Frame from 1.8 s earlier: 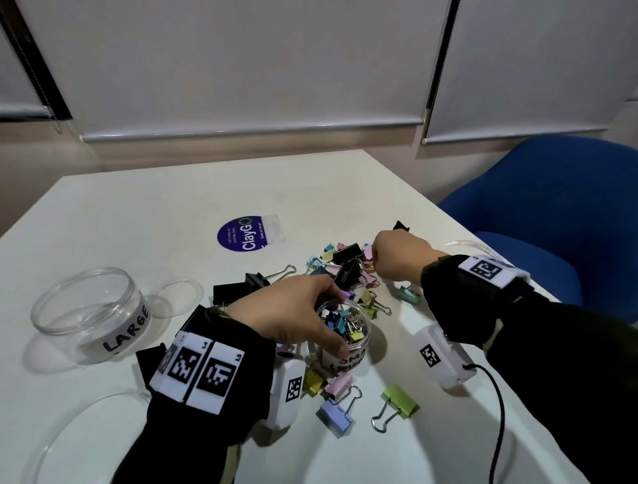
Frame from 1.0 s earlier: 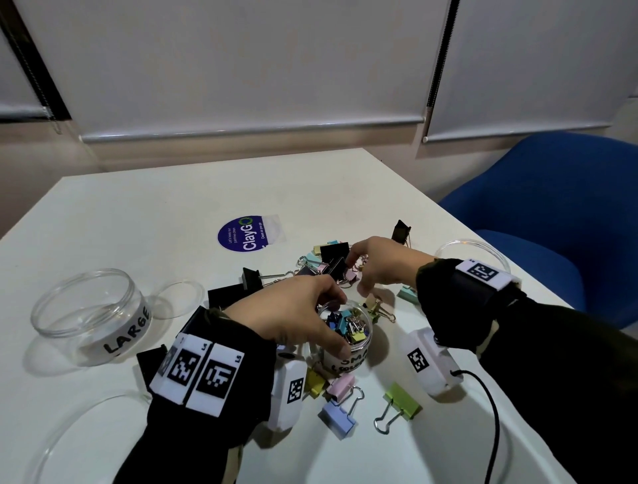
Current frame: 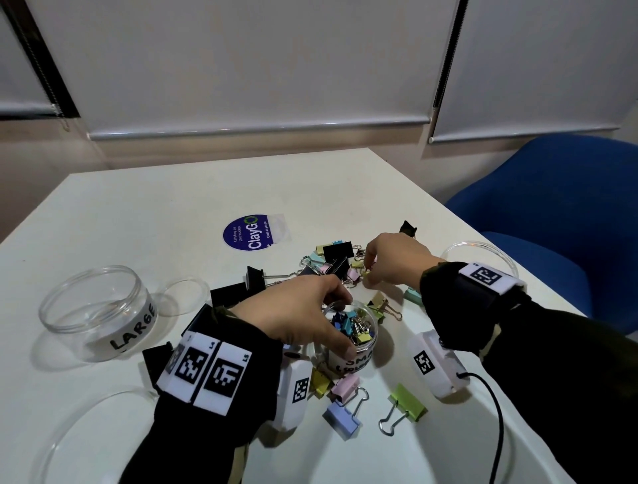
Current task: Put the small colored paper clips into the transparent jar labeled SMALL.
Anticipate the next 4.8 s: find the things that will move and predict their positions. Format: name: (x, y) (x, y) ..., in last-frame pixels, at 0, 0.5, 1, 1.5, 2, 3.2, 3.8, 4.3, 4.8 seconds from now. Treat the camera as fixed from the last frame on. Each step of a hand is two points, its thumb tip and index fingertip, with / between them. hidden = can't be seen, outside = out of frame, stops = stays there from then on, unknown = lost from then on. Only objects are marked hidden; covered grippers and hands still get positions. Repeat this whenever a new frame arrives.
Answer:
bunch of small colored binder clips: (369, 269) (369, 254) (381, 256) (351, 280) (353, 285) hidden hidden hidden hidden
bunch of small pastel binder clips: hidden hidden hidden hidden hidden (368, 265) (381, 226) (380, 224) (379, 221)
right hand: (370, 282)/(368, 271) (382, 255)/(370, 260) (357, 246)/(368, 250) (340, 294)/(354, 287) (356, 289)/(350, 278) (383, 267)/(380, 274) (369, 210)/(377, 216) (385, 233)/(383, 236) (383, 240)/(380, 243)

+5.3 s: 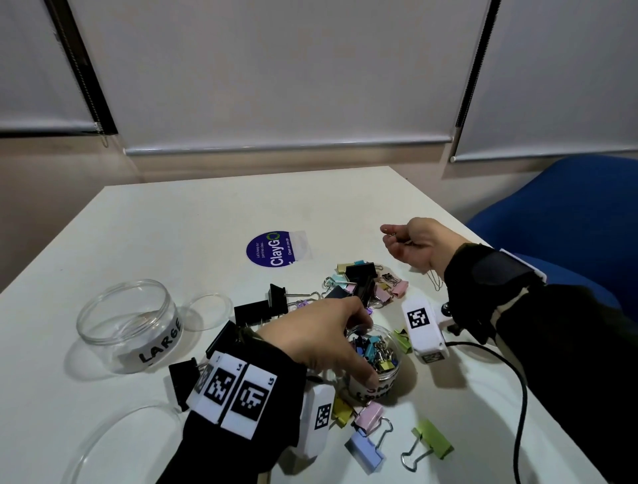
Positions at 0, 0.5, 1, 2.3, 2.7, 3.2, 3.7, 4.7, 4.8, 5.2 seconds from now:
bunch of small pastel binder clips: (401, 240) (388, 271) hidden hidden (404, 279) (363, 326) hidden hidden hidden hidden
right hand: (405, 243)/(384, 233) (376, 275)/(402, 268) (416, 304)/(414, 285) (407, 274)/(404, 277) (406, 266)/(404, 273) (357, 325)/(360, 319) (390, 290)/(384, 293) (391, 303)/(381, 300) (394, 286)/(383, 292) (384, 313)/(367, 288)

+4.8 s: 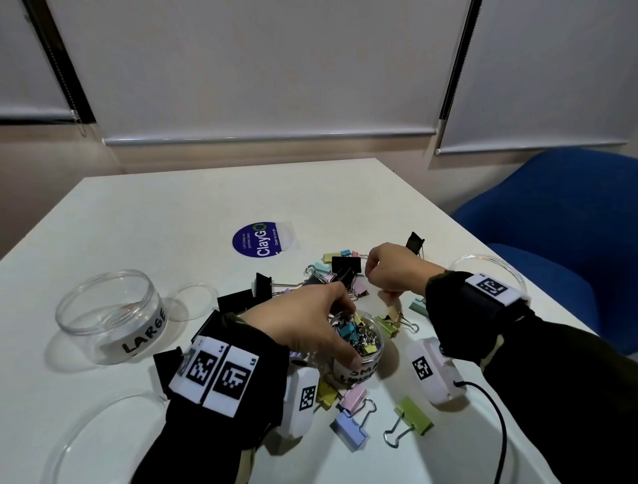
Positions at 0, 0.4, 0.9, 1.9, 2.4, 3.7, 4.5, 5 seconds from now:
large black binder clip: (346, 264) (338, 263) (366, 279) stops
right hand: (379, 274)/(368, 280) (369, 300)/(353, 276) (408, 291)/(387, 279) (362, 256)/(362, 258) (367, 235)/(359, 236) (376, 248)/(367, 252) (360, 246)/(354, 251) (341, 258)/(348, 257)

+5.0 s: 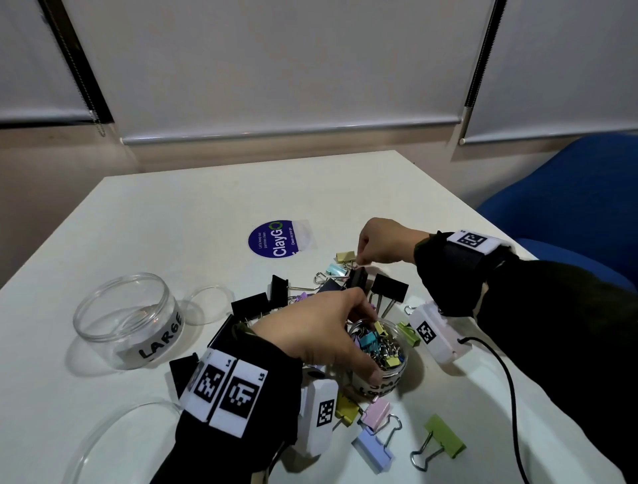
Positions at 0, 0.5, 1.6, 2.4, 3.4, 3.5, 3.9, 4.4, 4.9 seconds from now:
small clear jar labeled SMALL: (380, 358) (379, 358) (381, 364) (381, 371) (390, 382) (390, 380) (396, 377) stops
left hand: (383, 380)/(380, 320) (382, 381)/(380, 321) (386, 374)/(381, 314) (320, 406)/(328, 379) (367, 328)/(364, 326) (340, 293)/(340, 291) (349, 311)/(358, 270) (334, 293)/(320, 273) (339, 277)/(349, 264)
right hand: (361, 259)/(368, 258) (358, 262)/(367, 268) (404, 337)/(381, 325) (389, 382)/(355, 316) (390, 394)/(361, 322) (391, 395)/(361, 321) (393, 391)/(361, 322) stops

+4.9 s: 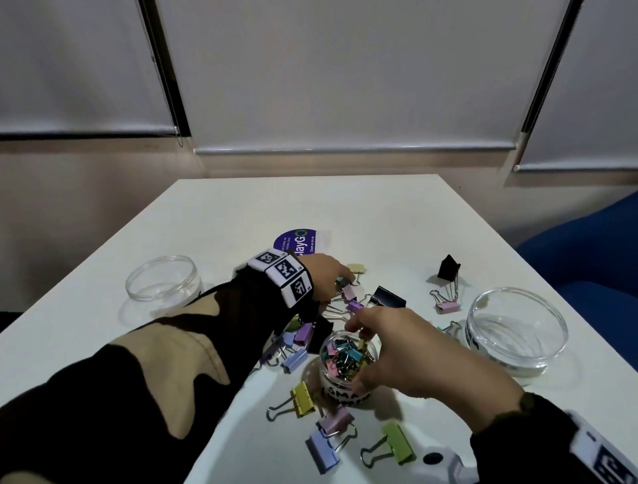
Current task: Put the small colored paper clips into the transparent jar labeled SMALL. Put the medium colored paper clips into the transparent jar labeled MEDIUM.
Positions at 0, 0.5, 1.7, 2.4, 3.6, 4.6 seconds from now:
small clear jar labeled SMALL: (347, 368) (349, 368) (280, 323) (127, 329) (135, 322) (135, 322)
clear jar labeled MEDIUM: (514, 332) (514, 332) (514, 332) (514, 332) (496, 351) (335, 342)
left hand: (340, 284)/(354, 275) (327, 276)/(343, 270) (291, 335)/(284, 282) (143, 334)/(130, 295) (273, 351)/(274, 334) (311, 407)/(312, 293)
right hand: (349, 385)/(342, 322) (350, 387)/(344, 322) (351, 397)/(354, 363) (319, 398)/(333, 364) (446, 322)/(460, 304) (377, 386)/(353, 392)

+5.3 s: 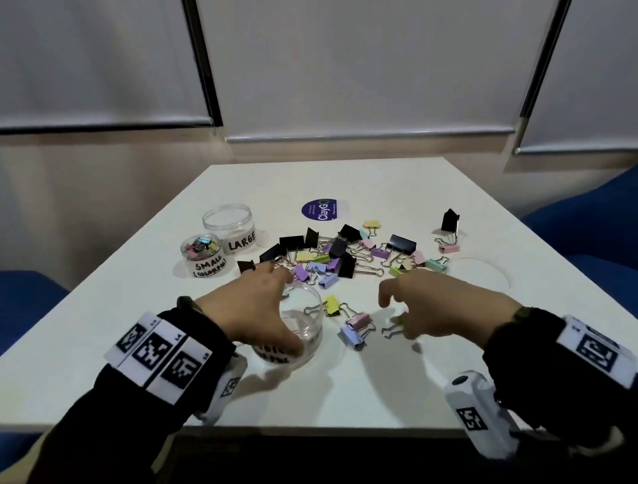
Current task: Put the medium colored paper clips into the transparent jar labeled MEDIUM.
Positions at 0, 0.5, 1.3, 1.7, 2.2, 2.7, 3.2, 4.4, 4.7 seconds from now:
medium green binder clip: (402, 325) (405, 320) (305, 305) (315, 326) (317, 321) (316, 324) (317, 330) (325, 336) (325, 337)
medium pink binder clip: (358, 321) (358, 321) (358, 321) (355, 321) (315, 280) (300, 302) hidden (304, 336) (305, 336)
medium yellow binder clip: (332, 305) (332, 305) (332, 305) (332, 305) (332, 305) (332, 305) (332, 305) (339, 300) (347, 290)
left hand: (304, 351)/(294, 276) (310, 342)/(293, 267) (296, 341)/(296, 268) (305, 331)/(294, 270) (303, 333)/(295, 272) (304, 333)/(297, 278) (300, 340)/(295, 272) (294, 334)/(286, 277) (300, 344)/(292, 273)
right hand: (407, 326)/(381, 300) (421, 325)/(409, 314) (292, 287)/(301, 287) (353, 321)/(360, 317) (316, 282)/(319, 274) (291, 302)/(303, 297) (375, 352)/(367, 336) (336, 309)/(325, 296) (354, 284)/(343, 282)

